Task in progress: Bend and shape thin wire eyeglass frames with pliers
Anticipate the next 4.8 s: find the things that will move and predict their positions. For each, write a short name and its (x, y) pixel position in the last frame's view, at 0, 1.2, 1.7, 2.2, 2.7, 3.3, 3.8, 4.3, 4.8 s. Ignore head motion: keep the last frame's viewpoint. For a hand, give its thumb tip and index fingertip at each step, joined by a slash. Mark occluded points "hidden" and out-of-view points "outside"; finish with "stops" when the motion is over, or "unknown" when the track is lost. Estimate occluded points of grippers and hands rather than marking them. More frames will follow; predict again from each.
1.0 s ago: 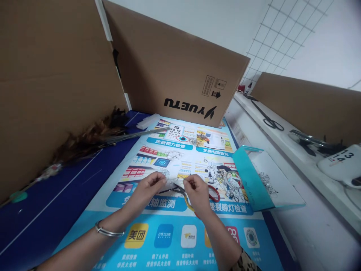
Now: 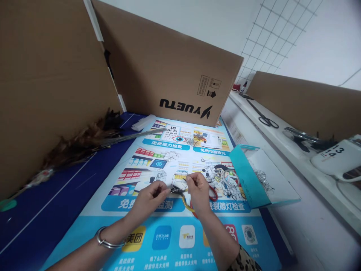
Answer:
yellow-handled pliers: (183, 196) (183, 196) (183, 196) (183, 196) (183, 196) (183, 196) (183, 196) (180, 194) (192, 174)
thin wire frame piece: (178, 184) (174, 182) (171, 177) (169, 164) (169, 166) (168, 166) (155, 172) (156, 170) (161, 166)
left hand: (169, 190)/(166, 194) (166, 184)/(165, 187) (158, 179)/(157, 183) (148, 168)/(148, 173) (151, 171)/(152, 173) (147, 171)/(150, 171) (153, 173)/(154, 171) (154, 169)/(156, 166) (159, 169)/(159, 171)
right hand: (189, 177)/(189, 181) (185, 179)/(186, 183) (188, 175)/(188, 178) (192, 158)/(192, 160) (189, 161)/(189, 163) (193, 162)/(193, 164) (187, 187)/(189, 184) (180, 197)/(181, 192) (187, 175)/(187, 176)

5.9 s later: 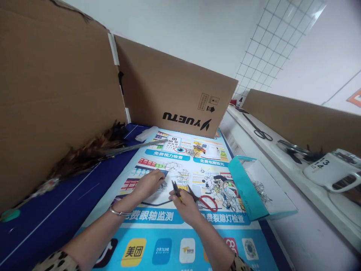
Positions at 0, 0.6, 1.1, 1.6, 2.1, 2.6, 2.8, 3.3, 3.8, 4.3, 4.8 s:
thin wire frame piece: (165, 181) (163, 184) (164, 188) (165, 189) (168, 188) stops
left hand: (164, 179)/(165, 180) (162, 181)/(163, 182) (161, 184)/(162, 185) (163, 185)/(163, 186) (167, 186)/(166, 186) (171, 188)/(169, 189) (170, 187)/(168, 188) (170, 187)/(168, 187) (170, 188)/(168, 190) stops
right hand: (174, 196)/(171, 194) (172, 200)/(171, 200) (179, 199)/(178, 196) (181, 198)/(182, 193) (185, 195)/(186, 190) (185, 195)/(187, 190) (186, 195)/(188, 191) (186, 195)/(188, 191) (185, 196)/(187, 194) (183, 197)/(186, 196) (185, 194)/(187, 193)

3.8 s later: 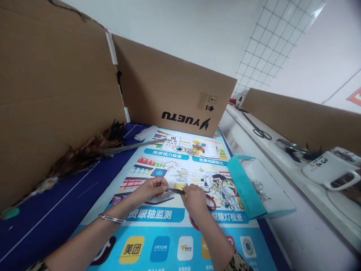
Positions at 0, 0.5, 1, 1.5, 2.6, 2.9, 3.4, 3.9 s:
yellow-handled pliers: (182, 192) (182, 194) (183, 191) (183, 189) (183, 191) (183, 191) (183, 191) (195, 182)
right hand: (183, 194)/(186, 192) (182, 196)/(185, 195) (183, 193)/(185, 191) (182, 192)/(184, 188) (181, 192)/(183, 191) (182, 192)/(183, 190) (181, 191)/(183, 191) (192, 181)/(194, 184)

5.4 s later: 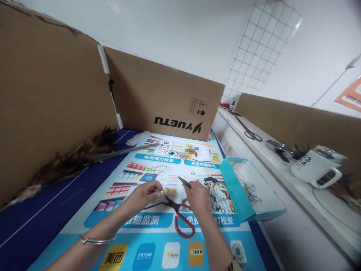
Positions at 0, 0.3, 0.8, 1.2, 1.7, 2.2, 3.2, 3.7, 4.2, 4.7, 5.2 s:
yellow-handled pliers: (188, 186) (185, 188) (178, 194) (183, 192) (183, 192) (178, 197) (174, 198) (177, 196) (179, 196) (184, 191) (178, 196)
thin wire frame piece: (164, 192) (159, 188) (153, 183) (154, 181) (158, 189) (164, 196) (163, 197) (163, 198) (164, 197) (165, 189) (163, 195)
left hand: (162, 192)/(162, 192) (157, 188)/(157, 187) (152, 183)/(153, 181) (152, 181)/(154, 180) (155, 188)/(155, 190) (160, 191)/(160, 194) (156, 198)/(161, 192) (157, 197)/(161, 191) (159, 192)/(159, 199) (156, 189)/(155, 193) (160, 192)/(158, 198)
right hand: (186, 186)/(189, 187) (181, 188)/(184, 190) (175, 194)/(179, 196) (179, 190)/(181, 196) (177, 189)/(177, 193) (171, 195)/(173, 202) (168, 197)/(171, 204) (170, 195)/(172, 201) (172, 193)/(174, 199) (177, 190)/(178, 195) (171, 195)/(172, 197)

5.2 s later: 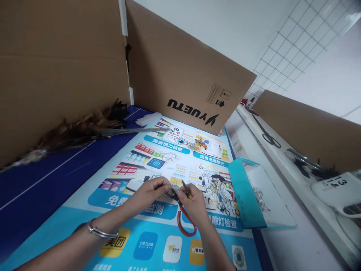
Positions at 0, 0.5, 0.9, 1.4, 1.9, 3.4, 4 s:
yellow-handled pliers: (188, 193) (186, 193) (185, 193) (187, 192) (187, 190) (188, 190) (176, 200)
thin wire frame piece: (173, 189) (171, 192) (170, 190) (171, 190) (171, 190) (171, 189) (144, 159)
left hand: (171, 185)/(168, 191) (164, 191)/(169, 188) (163, 188)/(168, 185) (165, 187)/(168, 184) (166, 185)/(169, 181) (163, 182)/(167, 182) (138, 160)/(142, 159)
right hand: (181, 190)/(181, 192) (177, 193)/(179, 197) (177, 195)/(179, 199) (178, 193)/(180, 195) (178, 192)/(180, 194) (180, 192)/(179, 193) (169, 202)/(178, 199)

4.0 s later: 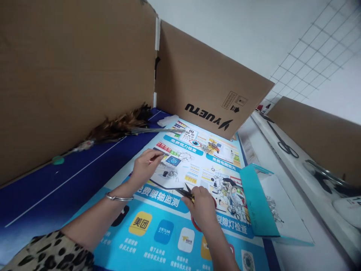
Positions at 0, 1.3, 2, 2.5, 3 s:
yellow-handled pliers: (191, 196) (181, 197) (192, 198) (195, 192) (186, 202)
thin wire frame piece: (166, 157) (170, 164) (177, 174) (178, 169) (170, 159)
left hand: (162, 156)/(165, 156) (166, 163)/(170, 163) (174, 172)/(176, 173) (175, 171)/(178, 169) (167, 160)/(169, 159)
right hand: (185, 198)/(192, 196) (188, 195)/(187, 195) (186, 197)/(188, 201) (191, 193)/(191, 198) (179, 204)/(184, 199)

